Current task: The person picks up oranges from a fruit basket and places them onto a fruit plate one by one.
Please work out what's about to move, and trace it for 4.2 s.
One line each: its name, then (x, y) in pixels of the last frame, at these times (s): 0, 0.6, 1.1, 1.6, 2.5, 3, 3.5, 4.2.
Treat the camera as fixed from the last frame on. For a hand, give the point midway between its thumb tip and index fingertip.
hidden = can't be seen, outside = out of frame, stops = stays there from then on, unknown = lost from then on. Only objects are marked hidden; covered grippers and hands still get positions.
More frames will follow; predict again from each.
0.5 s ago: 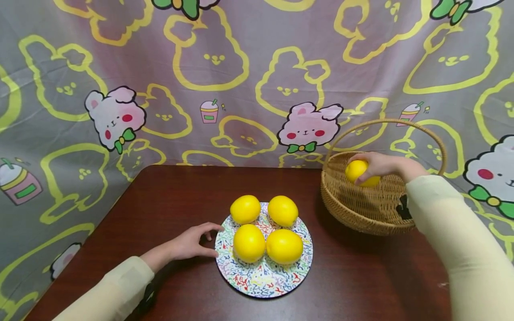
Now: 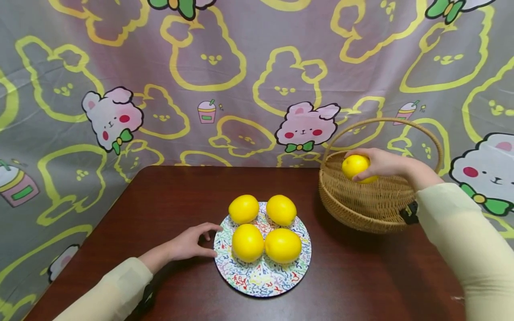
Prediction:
yellow-orange citrus fruit: (358, 168) (357, 168) (350, 172) (328, 196) (307, 258) (297, 274) (286, 278) (272, 275)
right hand: (349, 169) (349, 169) (342, 173) (321, 199) (301, 263) (289, 279) (278, 283) (265, 277)

